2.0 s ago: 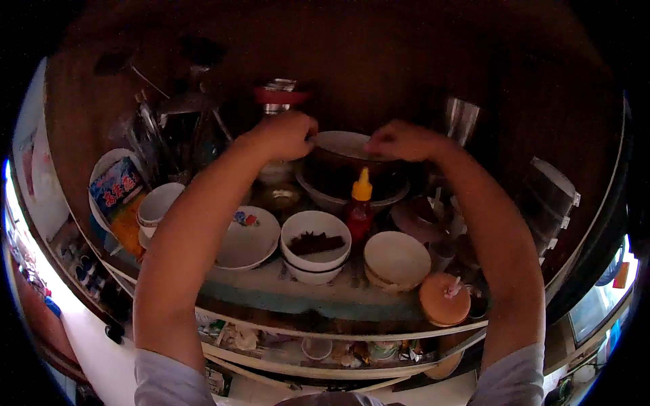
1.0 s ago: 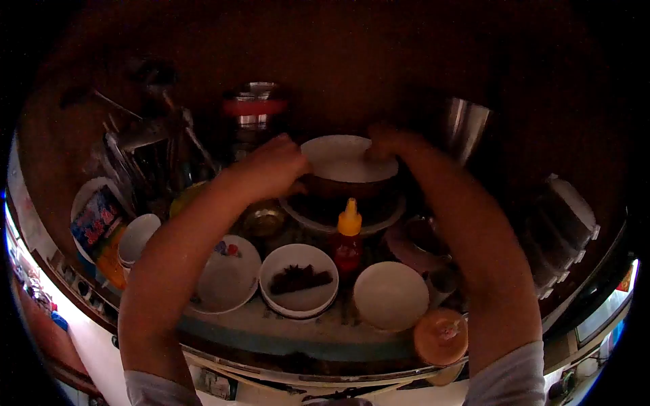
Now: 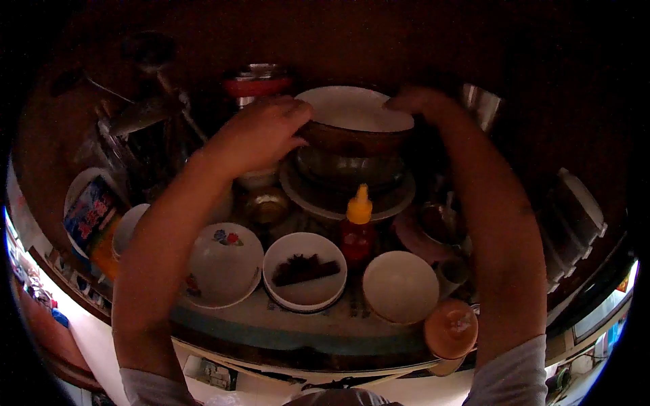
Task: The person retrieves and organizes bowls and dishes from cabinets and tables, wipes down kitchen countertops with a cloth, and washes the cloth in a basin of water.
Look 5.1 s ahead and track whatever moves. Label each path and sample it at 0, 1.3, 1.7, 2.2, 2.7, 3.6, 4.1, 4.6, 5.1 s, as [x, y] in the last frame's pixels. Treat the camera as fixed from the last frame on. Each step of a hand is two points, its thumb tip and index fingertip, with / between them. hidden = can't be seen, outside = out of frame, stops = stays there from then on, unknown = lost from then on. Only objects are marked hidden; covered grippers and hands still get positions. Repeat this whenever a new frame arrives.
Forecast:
brown glass bowl: [353, 130] [339, 128] [386, 87] [397, 101] [358, 100] outside outside outside outside
white ceramic lid: [353, 110] [332, 105] [411, 83] [421, 97] [357, 81] outside outside outside outside
left hand: [298, 142]/[303, 117] [322, 140]/[318, 119] [417, 121]/[342, 38] [428, 102]/[354, 33] [317, 91]/[317, 85] outside/[477, 405] outside outside outside
right hand: [385, 107]/[390, 104] [337, 143]/[341, 83] [362, 99]/[402, 41] [376, 106]/[411, 67] [384, 109]/[397, 65] unknown

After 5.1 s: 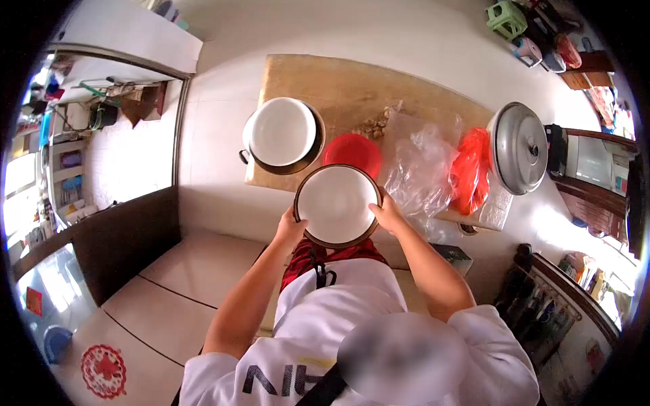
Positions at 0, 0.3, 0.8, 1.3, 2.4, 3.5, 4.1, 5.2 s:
brown glass bowl: [338, 206] [387, 222] [385, 239] [351, 189] [355, 184] stops
white ceramic lid: [338, 205] [384, 213] [386, 229] [355, 180] [355, 173] stops
red plastic bowl: [352, 154] [352, 154] [363, 134] [347, 94] stops
left hand: [306, 220]/[306, 206] [328, 182]/[335, 188] [345, 150]/[350, 155] [351, 117]/[349, 118] [340, 206]/[343, 199] [335, 205]/[337, 199] [336, 203]/[336, 200] [329, 191]/[323, 197]
right hand: [369, 202]/[373, 186] [405, 227]/[410, 213] [397, 248]/[403, 238] [370, 197]/[377, 190] [366, 200]/[373, 197] [361, 182]/[368, 165] [366, 164]/[374, 154] [365, 165]/[373, 154]

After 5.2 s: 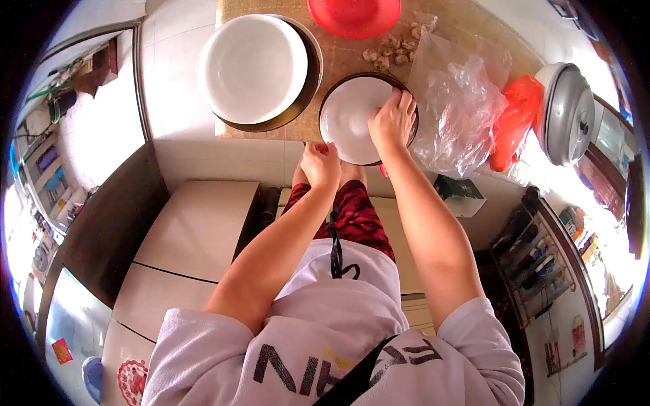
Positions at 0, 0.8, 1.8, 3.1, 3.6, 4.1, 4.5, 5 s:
brown glass bowl: [368, 119] [374, 93] [374, 93] [374, 93] [374, 93] hidden hidden hidden
white ceramic lid: [365, 120] [365, 139] [331, 330] [234, 318] [185, 385] [191, 394] outside outside
left hand: [333, 142]/[325, 150] [333, 167]/[333, 146] [260, 316]/[229, 322] [253, 348]/[241, 322] [243, 334]/[246, 326] [259, 353]/[261, 345] [312, 369]/[314, 363] [345, 380]/[344, 372]
right hand: [385, 106]/[397, 91] [407, 128]/[411, 114] [402, 279]/[378, 236] [222, 303]/[212, 308] [186, 385]/[177, 390] [192, 398]/[183, 388] outside outside

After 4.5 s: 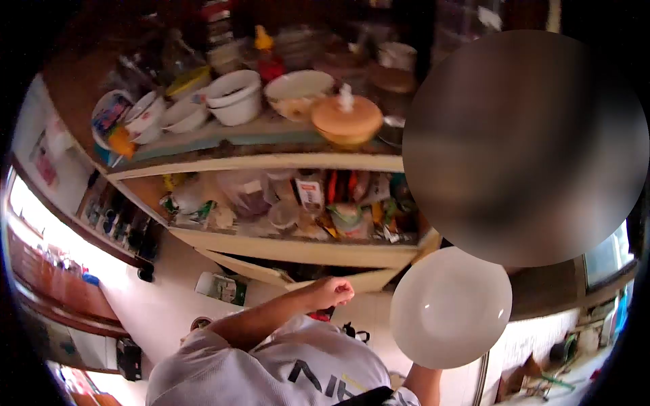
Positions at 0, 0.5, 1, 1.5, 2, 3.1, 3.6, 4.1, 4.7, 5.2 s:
white ceramic lid: [451, 307] [418, 269] [482, 161] [426, 33] outside [262, 227] [232, 246] [234, 243] [195, 251] [162, 235]
left hand: [354, 294]/[351, 298] [310, 257]/[312, 261] [291, 241]/[297, 245] [287, 240]/[293, 244] [288, 244]/[295, 248] [222, 240]/[245, 237] [211, 275]/[218, 263] [209, 271]/[214, 258] [192, 281]/[192, 273] [160, 258]/[161, 251]
right hand: [477, 317]/[470, 282] [438, 235]/[435, 208] [436, 139]/[441, 121] outside outside [257, 210]/[253, 207] [240, 239]/[239, 240] [237, 236]/[236, 237] [190, 208]/[189, 207] [175, 166]/[177, 146]

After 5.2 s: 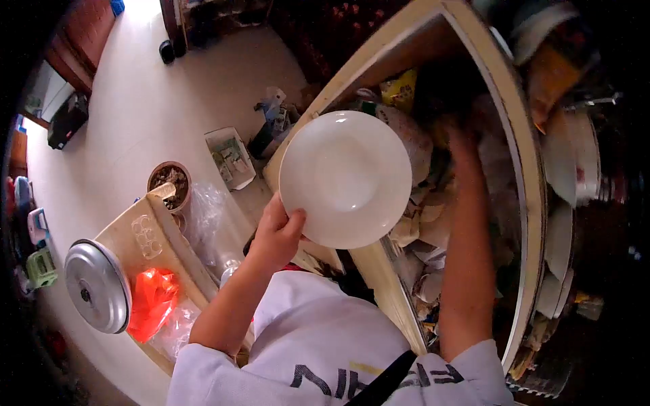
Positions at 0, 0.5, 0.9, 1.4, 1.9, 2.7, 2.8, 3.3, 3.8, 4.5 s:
white ceramic lid: [345, 180] [388, 151] [351, 177] [417, 121] [418, 123] [419, 126] [409, 137] [441, 160] [452, 87] hidden
left hand: [301, 206]/[306, 187] [343, 170]/[347, 149] [305, 205]/[314, 185] [371, 134]/[375, 116] [445, 94]/[447, 83] [376, 128]/[376, 109] [355, 138]/[356, 121] [388, 157]/[395, 125] [438, 93]/[431, 79] [444, 73]/[441, 65]
right hand: [442, 116]/[463, 99] [447, 113]/[460, 101] [431, 108]/[435, 99] [454, 100]/[459, 91] [442, 186]/[433, 168] [448, 236]/[453, 213] [450, 227]/[451, 205] [436, 216]/[429, 206] [415, 242]/[405, 238] [422, 265]/[412, 261]

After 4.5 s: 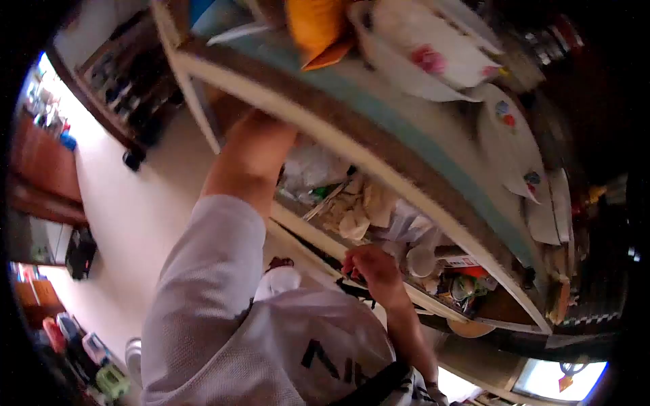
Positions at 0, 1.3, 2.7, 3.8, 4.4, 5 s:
left hand: [307, 64]/[304, 57] [300, 239]/[295, 224] [416, 383]/[419, 381] outside outside outside
right hand: [356, 256]/[347, 256] [307, 244]/[301, 234] [353, 397]/[352, 394] outside outside outside

